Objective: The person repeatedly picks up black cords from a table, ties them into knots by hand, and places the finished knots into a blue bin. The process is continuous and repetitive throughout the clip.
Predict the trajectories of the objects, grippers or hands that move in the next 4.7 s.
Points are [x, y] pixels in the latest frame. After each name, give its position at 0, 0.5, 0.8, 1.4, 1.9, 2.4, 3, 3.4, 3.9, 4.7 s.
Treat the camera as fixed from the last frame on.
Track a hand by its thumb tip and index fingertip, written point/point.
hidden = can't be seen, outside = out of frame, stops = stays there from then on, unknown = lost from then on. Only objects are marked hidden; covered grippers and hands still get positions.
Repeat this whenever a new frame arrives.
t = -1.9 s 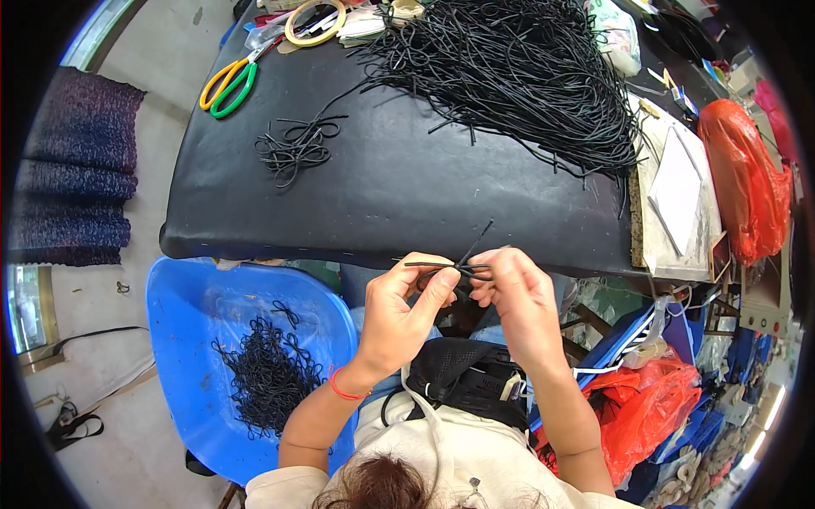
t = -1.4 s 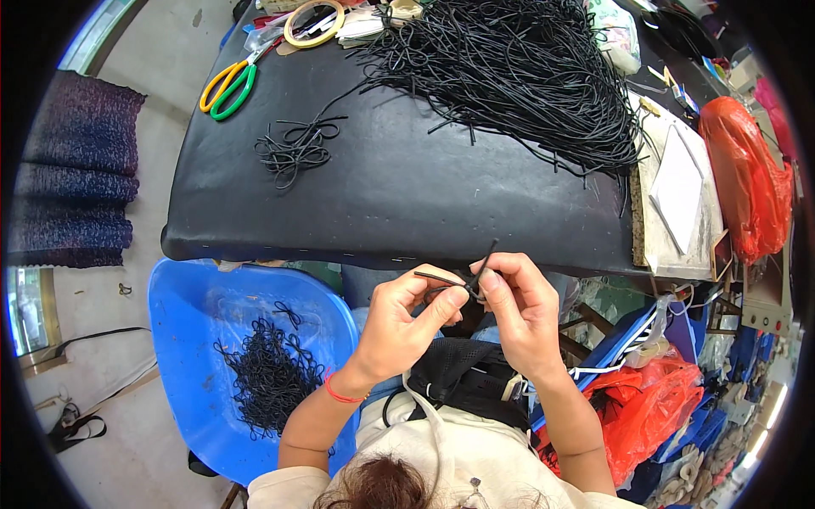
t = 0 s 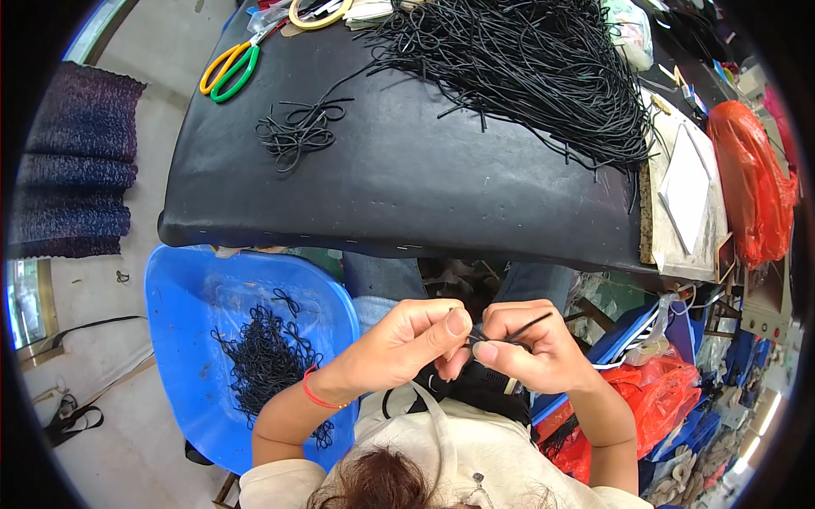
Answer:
black cord: [476, 336] [472, 331] [473, 280] [477, 283] [475, 284] [477, 271] [309, 118] hidden hidden hidden
black cord: hidden hidden hidden hidden hidden hidden hidden [484, 192] [427, 196] [443, 237]
left hand: [467, 321]/[460, 351] [451, 332]/[455, 345] [453, 295]/[461, 277] [470, 293]/[477, 269] [464, 292]/[469, 268] [440, 264]/[470, 259] [310, 134]/[289, 115] [440, 228]/[445, 199] [427, 233]/[442, 227] [437, 247]/[449, 241]
right hand: [481, 348]/[487, 354] [477, 347]/[486, 356] [515, 287]/[499, 286] [499, 291]/[495, 278] [488, 299]/[485, 285] [543, 253]/[492, 263] [543, 132]/[544, 124] [507, 186]/[497, 176] [482, 213]/[480, 194] [469, 248]/[465, 231]

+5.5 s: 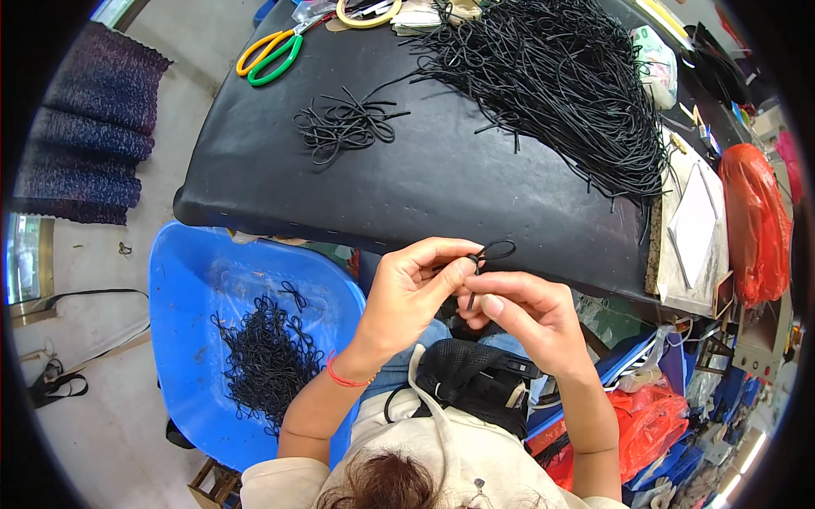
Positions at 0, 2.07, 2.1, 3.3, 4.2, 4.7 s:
black cord: [480, 258] [501, 274] [500, 273] [501, 290] [516, 289] [505, 272]
left hand: [469, 265]/[477, 246] [488, 293]/[494, 285] [489, 291]/[494, 283] [500, 289]/[511, 295] [505, 298]/[512, 281] [491, 278]/[499, 262]
right hand: [486, 307]/[475, 288] [518, 270]/[512, 266] [517, 273]/[510, 268] [519, 259]/[500, 269] [526, 270]/[525, 267] [532, 271]/[519, 268]

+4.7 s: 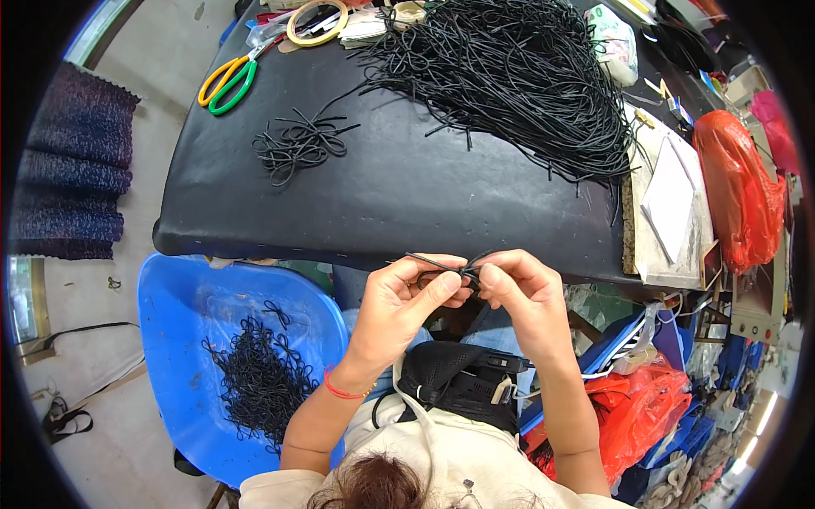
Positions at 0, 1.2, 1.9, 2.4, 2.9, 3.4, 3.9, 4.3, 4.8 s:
black cord: [466, 270] [339, 170] hidden hidden hidden hidden hidden hidden hidden
black cord: hidden hidden [517, 157] [450, 230] [418, 216] [421, 230] [459, 268] [438, 247] [444, 252]
left hand: [451, 277]/[459, 261] [353, 177]/[346, 171] [423, 221]/[424, 194] [422, 249]/[427, 236] [415, 226]/[431, 218] [414, 238]/[428, 233] [436, 272]/[449, 259] [425, 252]/[435, 230] [428, 254]/[435, 239]
right hand: [493, 266]/[481, 264] [494, 214]/[498, 194] [519, 166]/[529, 162] [474, 227]/[472, 215] [449, 240]/[440, 218] [456, 243]/[454, 226] [484, 238]/[477, 224] [460, 277]/[450, 261] [454, 281]/[444, 265]

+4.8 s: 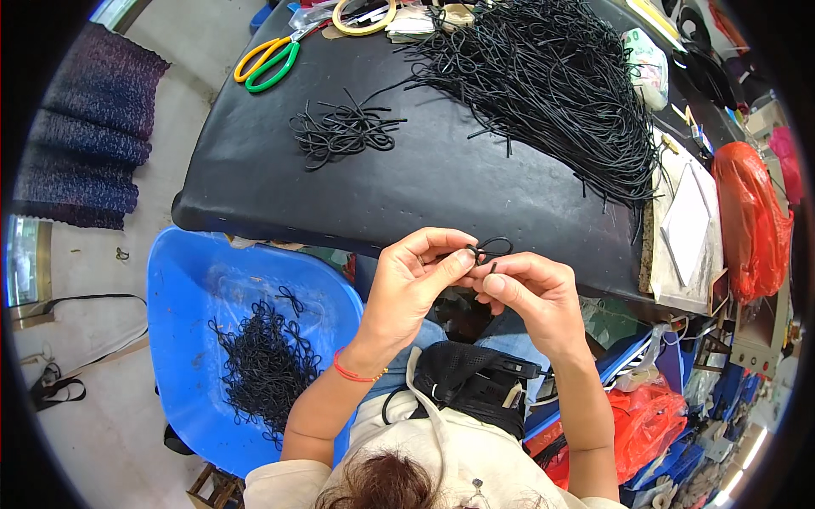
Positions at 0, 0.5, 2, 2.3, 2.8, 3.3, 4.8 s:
black cord: [481, 253] [476, 261] [505, 280] [493, 266] [491, 263] stops
left hand: [466, 254]/[473, 240] [477, 271]/[465, 246] [495, 299]/[502, 293] [488, 274]/[493, 274] [491, 262]/[495, 253] [484, 262]/[493, 252] [478, 261]/[488, 249]
right hand: [489, 283]/[479, 266] [488, 258]/[495, 247] [512, 246]/[513, 271] [504, 271]/[499, 264] [507, 277]/[494, 268] [501, 278]/[494, 265] [540, 258]/[510, 252]

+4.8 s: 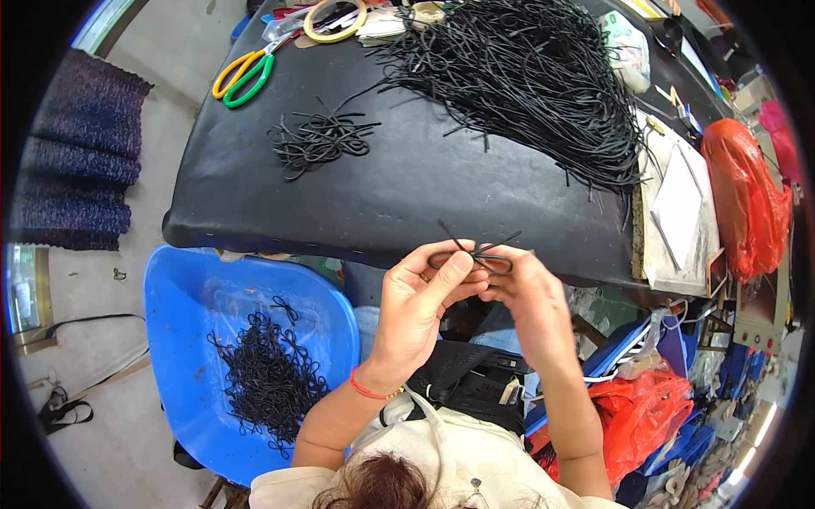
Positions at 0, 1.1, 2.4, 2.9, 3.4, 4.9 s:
black cord: hidden hidden [411, 236] [443, 239] [456, 252] [478, 275]
left hand: [456, 258]/[468, 246] [401, 192]/[391, 163] [404, 223]/[422, 221] [444, 253]/[454, 250] [447, 264]/[458, 245] [470, 289]/[467, 275]
right hand: [521, 250]/[491, 246] [571, 190]/[566, 173] [485, 253]/[487, 235] [490, 259]/[489, 242] [478, 268]/[469, 256] [479, 241]/[480, 249]

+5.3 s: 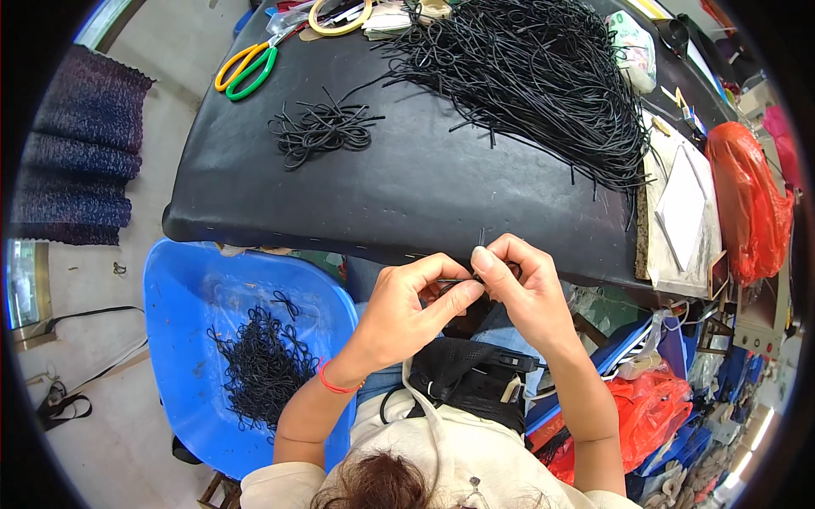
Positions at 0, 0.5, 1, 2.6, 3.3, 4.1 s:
black cord: [478, 276] [490, 273] [477, 254] [457, 247] [478, 262] hidden
left hand: [474, 290]/[470, 287] [479, 289]/[491, 283] [469, 264]/[473, 262] [449, 251]/[461, 236] [468, 269]/[473, 254] [345, 147]/[322, 124]
right hand: [480, 254]/[481, 270] [496, 241]/[496, 265] [493, 253]/[485, 256] [527, 233]/[495, 238] [503, 256]/[496, 252] [546, 147]/[543, 133]

